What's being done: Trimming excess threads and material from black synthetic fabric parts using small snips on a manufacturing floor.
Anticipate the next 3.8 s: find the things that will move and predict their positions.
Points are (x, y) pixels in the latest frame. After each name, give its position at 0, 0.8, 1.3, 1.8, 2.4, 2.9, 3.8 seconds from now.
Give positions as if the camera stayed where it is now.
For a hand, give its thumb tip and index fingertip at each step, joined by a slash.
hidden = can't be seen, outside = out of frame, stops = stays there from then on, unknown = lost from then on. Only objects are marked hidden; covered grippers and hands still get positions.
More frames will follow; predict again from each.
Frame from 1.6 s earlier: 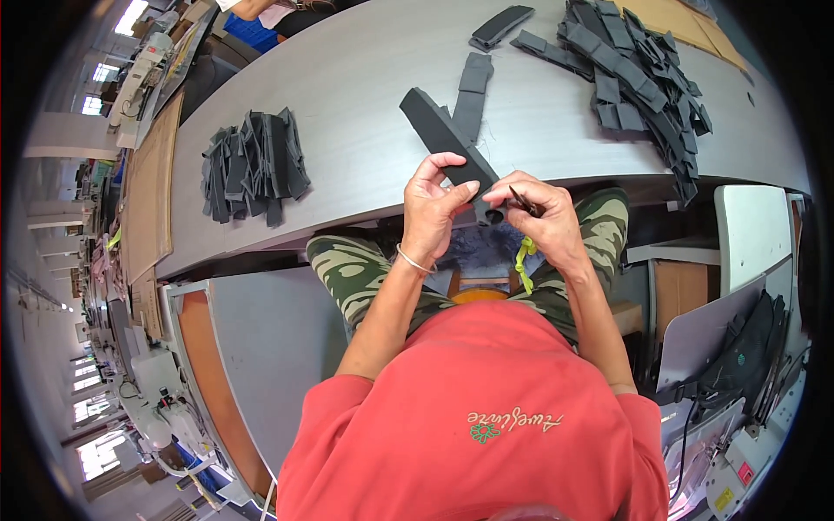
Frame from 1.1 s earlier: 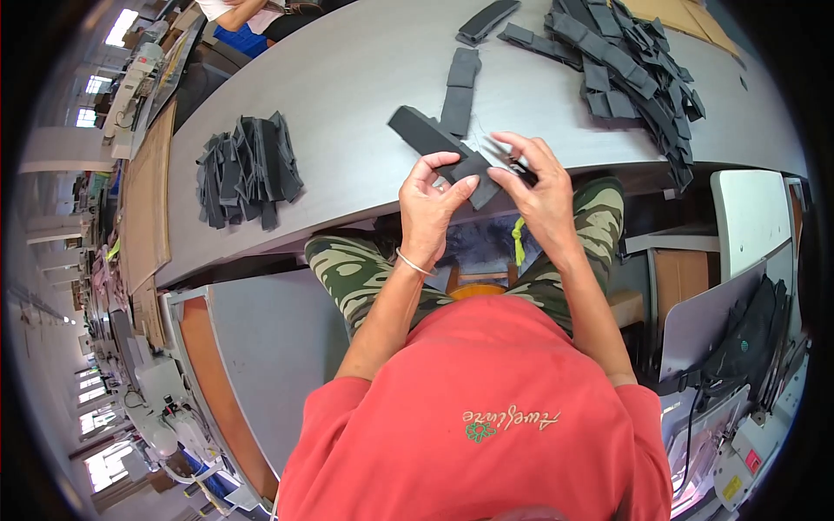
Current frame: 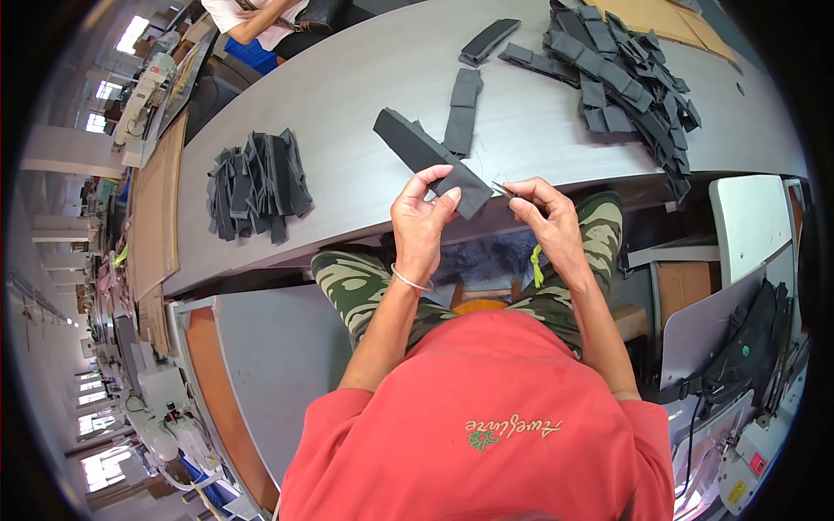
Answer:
small black thread snips with yellow-green cord: (513, 195) (512, 204) (484, 253) (513, 195) (515, 180) (515, 194) (508, 199)
black and gray fabric strap with loops: (434, 163) (441, 162) (442, 163) (458, 160) (465, 169) (453, 163) (457, 186)
left hand: (457, 192)/(448, 170) (454, 202)/(444, 178) (419, 172)/(457, 157) (466, 203)/(461, 167) (470, 201)/(462, 177) (465, 198)/(454, 176) (477, 224)/(467, 188)
right hand: (509, 204)/(504, 193) (488, 209)/(489, 190) (475, 253)/(463, 234) (487, 194)/(486, 183) (491, 182)/(495, 189) (494, 188)/(497, 184) (493, 200)/(493, 197)

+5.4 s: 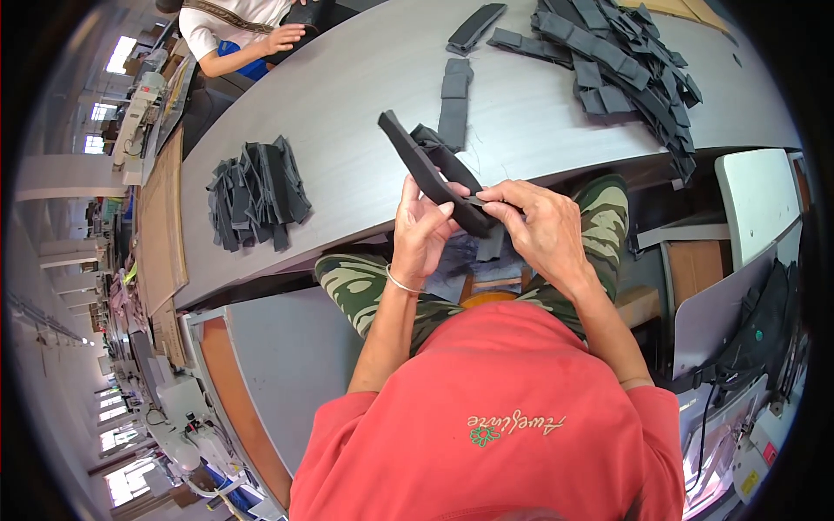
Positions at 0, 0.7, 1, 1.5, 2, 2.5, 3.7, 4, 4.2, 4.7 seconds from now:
small black thread snips with yellow-green cord: (487, 204) (484, 217) (489, 201) (459, 190) (456, 191) (495, 195) (500, 189) (480, 220) (504, 204) (474, 182)
black and gray fabric strap with loops: (442, 186) (414, 197) (401, 185) (412, 186) (425, 188) (426, 177) (466, 232) (461, 190) (448, 199) (446, 186)
left hand: (449, 203)/(444, 181) (426, 197)/(428, 183) (424, 197)/(418, 168) (444, 209)/(433, 166) (457, 210)/(448, 173) (441, 179)/(439, 171) (470, 205)/(473, 186) (448, 168)/(456, 157) (443, 169)/(429, 135) (463, 189)/(440, 146)
right hand: (491, 206)/(490, 199) (486, 225)/(482, 206) (486, 214)/(482, 188) (466, 196)/(467, 182) (469, 196)/(469, 187) (499, 196)/(492, 185) (487, 197)/(477, 180) (487, 210)/(464, 198) (489, 215)/(477, 186) (480, 184)/(471, 172)

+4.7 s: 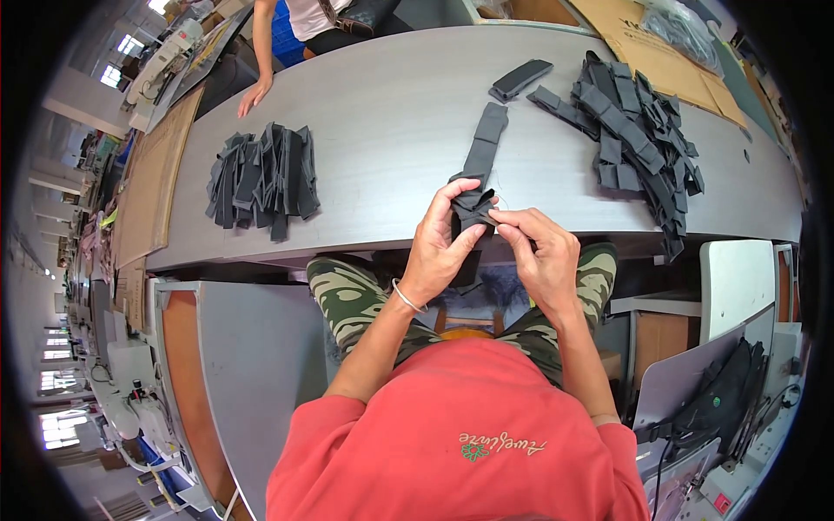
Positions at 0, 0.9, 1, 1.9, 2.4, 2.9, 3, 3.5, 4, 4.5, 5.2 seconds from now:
small black thread snips with yellow-green cord: (498, 224) (516, 229) (514, 232) (512, 238) (511, 238) (525, 233) (536, 229) (597, 215) (557, 217) (564, 170) (543, 234)
black and gray fabric strap with loops: (470, 221) (467, 240) (465, 239) (467, 242) (467, 242) (470, 243) (471, 245) (480, 236) (503, 253) (516, 228) (505, 260)
left hand: (485, 228)/(475, 183) (471, 240)/(455, 212) (467, 240)/(453, 210) (467, 243)/(453, 212) (468, 241)/(453, 209) (473, 242)/(459, 211) (476, 246)/(462, 214) (482, 251)/(480, 203) (495, 277)/(495, 227) (511, 265)/(519, 218) (502, 243)/(511, 223)
right hand: (503, 228)/(497, 214) (519, 231)/(515, 219) (519, 234)/(512, 222) (514, 239)/(507, 227) (515, 239)/(507, 228) (519, 239)/(514, 228) (520, 232)/(519, 218) (574, 204)/(579, 199) (544, 218)/(550, 218) (544, 175)/(545, 183) (518, 242)/(523, 230)

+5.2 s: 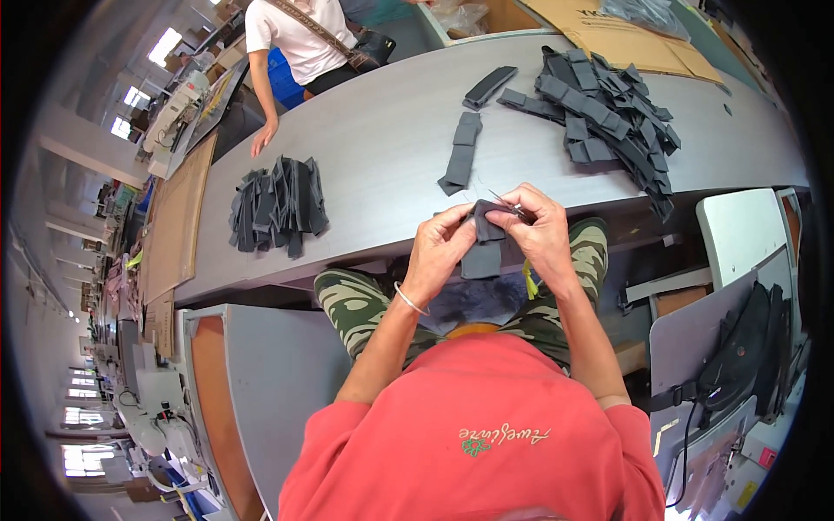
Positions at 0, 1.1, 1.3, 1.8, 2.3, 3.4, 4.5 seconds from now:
small black thread snips with yellow-green cord: (512, 207) (487, 223) (520, 204) (494, 250) (486, 245) (494, 201) (499, 194)
black and gray fabric strap with loops: (483, 237) (446, 195) (452, 200) (454, 208) (453, 203) (456, 197) (458, 181)
left hand: (477, 221)/(484, 204) (454, 217)/(450, 204) (455, 223)/(455, 206) (449, 218)/(434, 205) (449, 217)/(449, 205) (458, 214)/(455, 205) (466, 228)/(463, 215)
right hand: (491, 218)/(493, 207) (490, 226)/(488, 216) (506, 208)/(503, 192) (477, 263)/(478, 249) (480, 254)/(470, 237) (493, 207)/(489, 194) (474, 200)/(485, 182)

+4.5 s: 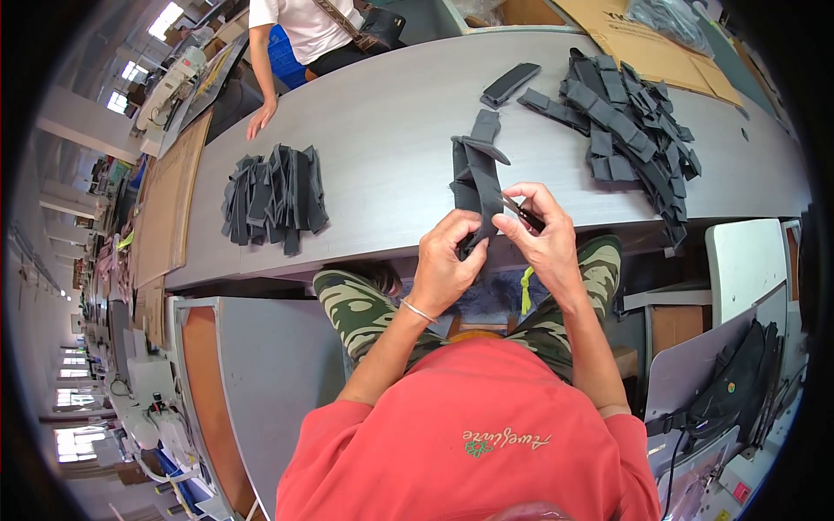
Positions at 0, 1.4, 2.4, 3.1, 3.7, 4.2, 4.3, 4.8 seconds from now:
small black thread snips with yellow-green cord: (523, 214) (527, 217) (537, 231) (531, 234) (522, 230) stops
black and gray fabric strap with loops: (478, 193) (490, 205) (510, 209) (505, 208) stops
left hand: (482, 243)/(479, 229) (501, 216)/(487, 198) (522, 223)/(500, 198) (514, 221)/(499, 197) stops
right hand: (495, 218)/(508, 197) (520, 215)/(530, 218) (541, 235)/(544, 227) (531, 237)/(535, 231) (526, 232)/(526, 227) stops

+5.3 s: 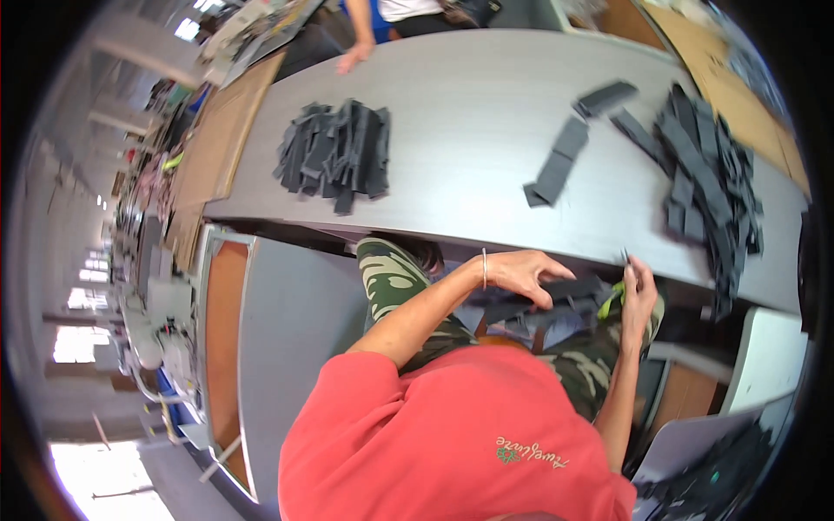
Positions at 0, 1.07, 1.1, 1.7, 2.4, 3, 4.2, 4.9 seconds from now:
small black thread snips with yellow-green cord: (627, 263) (571, 281) (574, 283) (578, 235) (528, 175) (538, 192) (516, 188) (512, 208)
black and gray fabric strap with loops: (559, 163) (563, 149) (571, 152) (494, 221) (487, 230) (472, 218) (462, 229) (448, 226)
black padded fabric strap: (605, 99) (605, 99) (605, 99) (535, 150) (529, 157) stops
left hand: (549, 305)/(573, 283) (571, 176)/(551, 148) (576, 179)/(554, 150) (493, 224)/(502, 225) (493, 245)/(499, 236) (473, 234)/(485, 227) (458, 227)/(481, 235) (442, 214)/(480, 212)
right hand: (627, 269)/(629, 259) (570, 282)/(571, 270) (569, 286)/(570, 275) (570, 240)/(574, 221) (528, 182)/(528, 168) (538, 199)/(536, 183) (517, 195)/(517, 180) (505, 213)/(503, 194)

